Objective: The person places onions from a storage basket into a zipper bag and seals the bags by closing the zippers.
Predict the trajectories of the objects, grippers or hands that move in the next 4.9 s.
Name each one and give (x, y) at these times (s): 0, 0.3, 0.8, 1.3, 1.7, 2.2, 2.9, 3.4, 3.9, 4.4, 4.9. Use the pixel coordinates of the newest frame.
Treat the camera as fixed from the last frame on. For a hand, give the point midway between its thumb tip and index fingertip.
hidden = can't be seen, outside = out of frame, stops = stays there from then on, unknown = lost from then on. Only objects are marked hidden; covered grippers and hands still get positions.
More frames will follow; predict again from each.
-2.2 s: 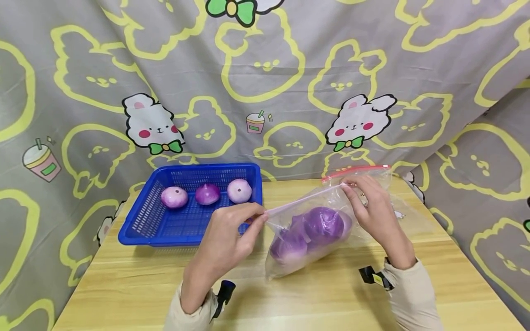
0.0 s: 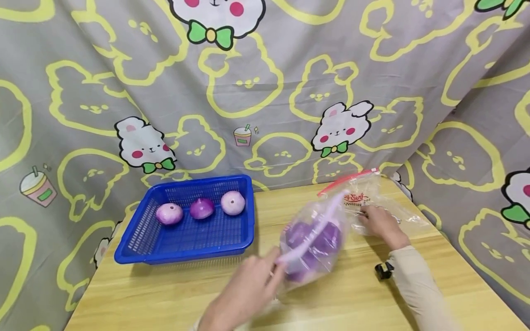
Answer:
pink-zipper bag filled with onions: (312, 245) (335, 263) (342, 237) (350, 195) stops
clear red-zipper bag: (369, 202) (371, 195) (369, 172) (329, 209) (302, 214) (273, 207) (268, 198) (268, 193) (274, 193) (281, 194) (280, 206)
left hand: (286, 269) (314, 302) (315, 269) (315, 225) (277, 209) (264, 207) (251, 206) (252, 207) (245, 204) (267, 215) (256, 230)
right hand: (362, 219) (384, 207) (392, 191) (369, 215) (338, 213) (293, 214) (302, 197) (284, 197) (294, 194) (295, 193) (307, 206)

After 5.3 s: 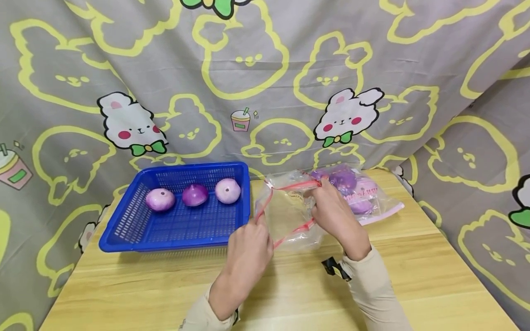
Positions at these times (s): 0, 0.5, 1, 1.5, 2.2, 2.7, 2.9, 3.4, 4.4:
clear red-zipper bag: (289, 210) (287, 212) (284, 211) (282, 209) (294, 193) (291, 194) (293, 196) (292, 199) (294, 201)
left hand: (263, 231) (258, 227) (260, 227) (251, 234) (286, 219) (256, 213) (237, 196) (233, 194) (229, 195)
right hand: (315, 203) (302, 203) (299, 215) (307, 195) (321, 174) (314, 178) (311, 181) (305, 184) (306, 185)

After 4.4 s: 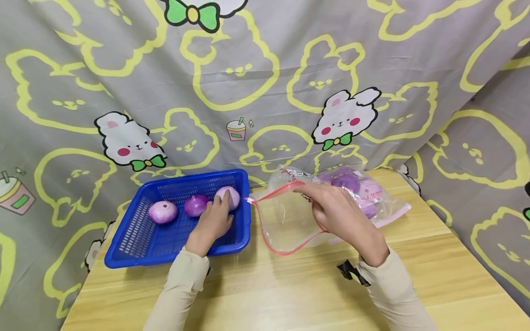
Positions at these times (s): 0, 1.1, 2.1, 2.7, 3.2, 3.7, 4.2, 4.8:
pale purple onion: (227, 199) (229, 196) (228, 202) (225, 208) (225, 211) (216, 230) (221, 243) (243, 227)
left hand: (229, 206) (229, 203) (230, 193) (232, 201) (231, 207) (220, 222) (224, 239) (245, 229)
right hand: (303, 193) (303, 195) (310, 192) (313, 188) stops

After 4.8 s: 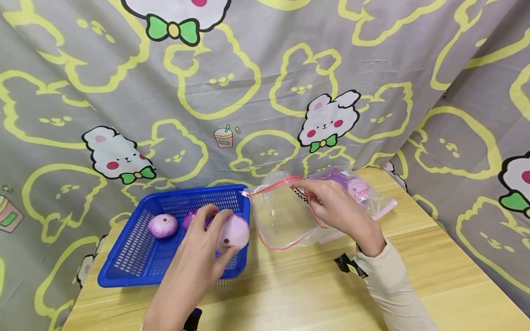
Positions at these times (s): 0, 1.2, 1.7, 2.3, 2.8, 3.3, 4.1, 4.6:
pale purple onion: (233, 233) (271, 232) (285, 203) stops
left hand: (235, 234) (274, 236) (266, 235) (267, 243) (264, 236) (244, 227) (213, 228) (203, 223)
right hand: (301, 190) (299, 193) (299, 192) (299, 193) (299, 194) (300, 194) (295, 197) (294, 199)

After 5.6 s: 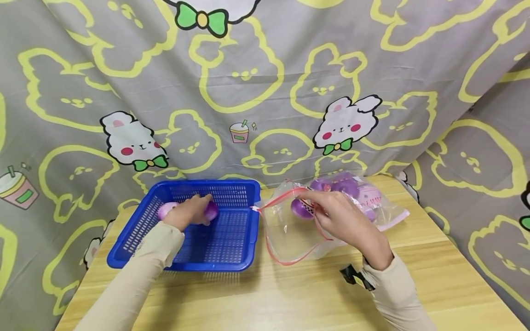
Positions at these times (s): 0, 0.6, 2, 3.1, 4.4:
dark purple onion: (207, 211) (204, 214) (205, 214) (221, 221) (280, 231)
left hand: (208, 214) (205, 218) (202, 216) (221, 222) (277, 234)

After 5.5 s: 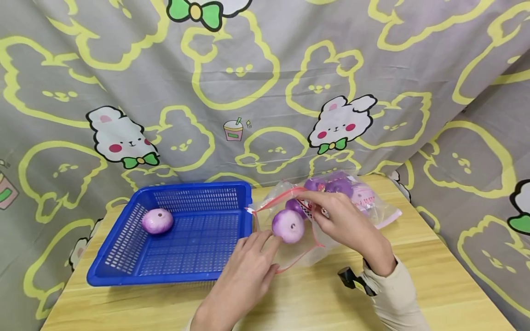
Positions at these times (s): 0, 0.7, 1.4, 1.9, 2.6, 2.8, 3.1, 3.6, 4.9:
light purple onion: (157, 221) (157, 221) (157, 221) (157, 221) (157, 221) (157, 221) (163, 220) (163, 229) (214, 229)
left hand: (280, 256) (272, 245) (230, 224) (211, 221) (163, 246) (161, 235) (160, 226) (160, 227) (214, 227)

